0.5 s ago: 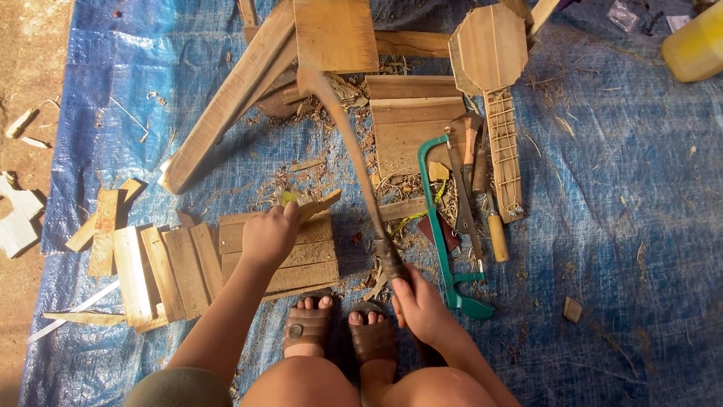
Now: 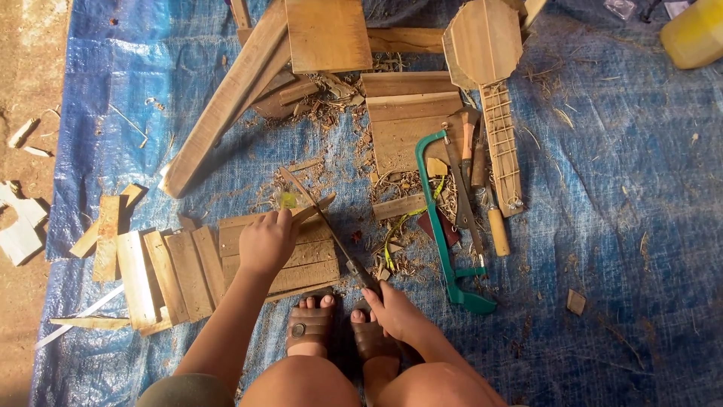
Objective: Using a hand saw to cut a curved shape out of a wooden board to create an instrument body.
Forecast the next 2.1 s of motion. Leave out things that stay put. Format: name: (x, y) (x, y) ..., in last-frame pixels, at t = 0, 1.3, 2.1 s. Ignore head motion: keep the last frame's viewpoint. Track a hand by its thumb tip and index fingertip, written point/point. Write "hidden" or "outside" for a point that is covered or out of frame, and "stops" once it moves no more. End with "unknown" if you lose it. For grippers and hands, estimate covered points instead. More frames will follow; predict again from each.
long machete with dark handle: (332, 232) (337, 236) (351, 251)
thin curved wooden board: (305, 213) (308, 216) (306, 247)
left hand: (292, 218)/(283, 219) (297, 218)/(282, 226) (307, 224)/(284, 231)
right hand: (366, 292)/(369, 300) (363, 320)/(366, 309) (377, 314)/(378, 301)

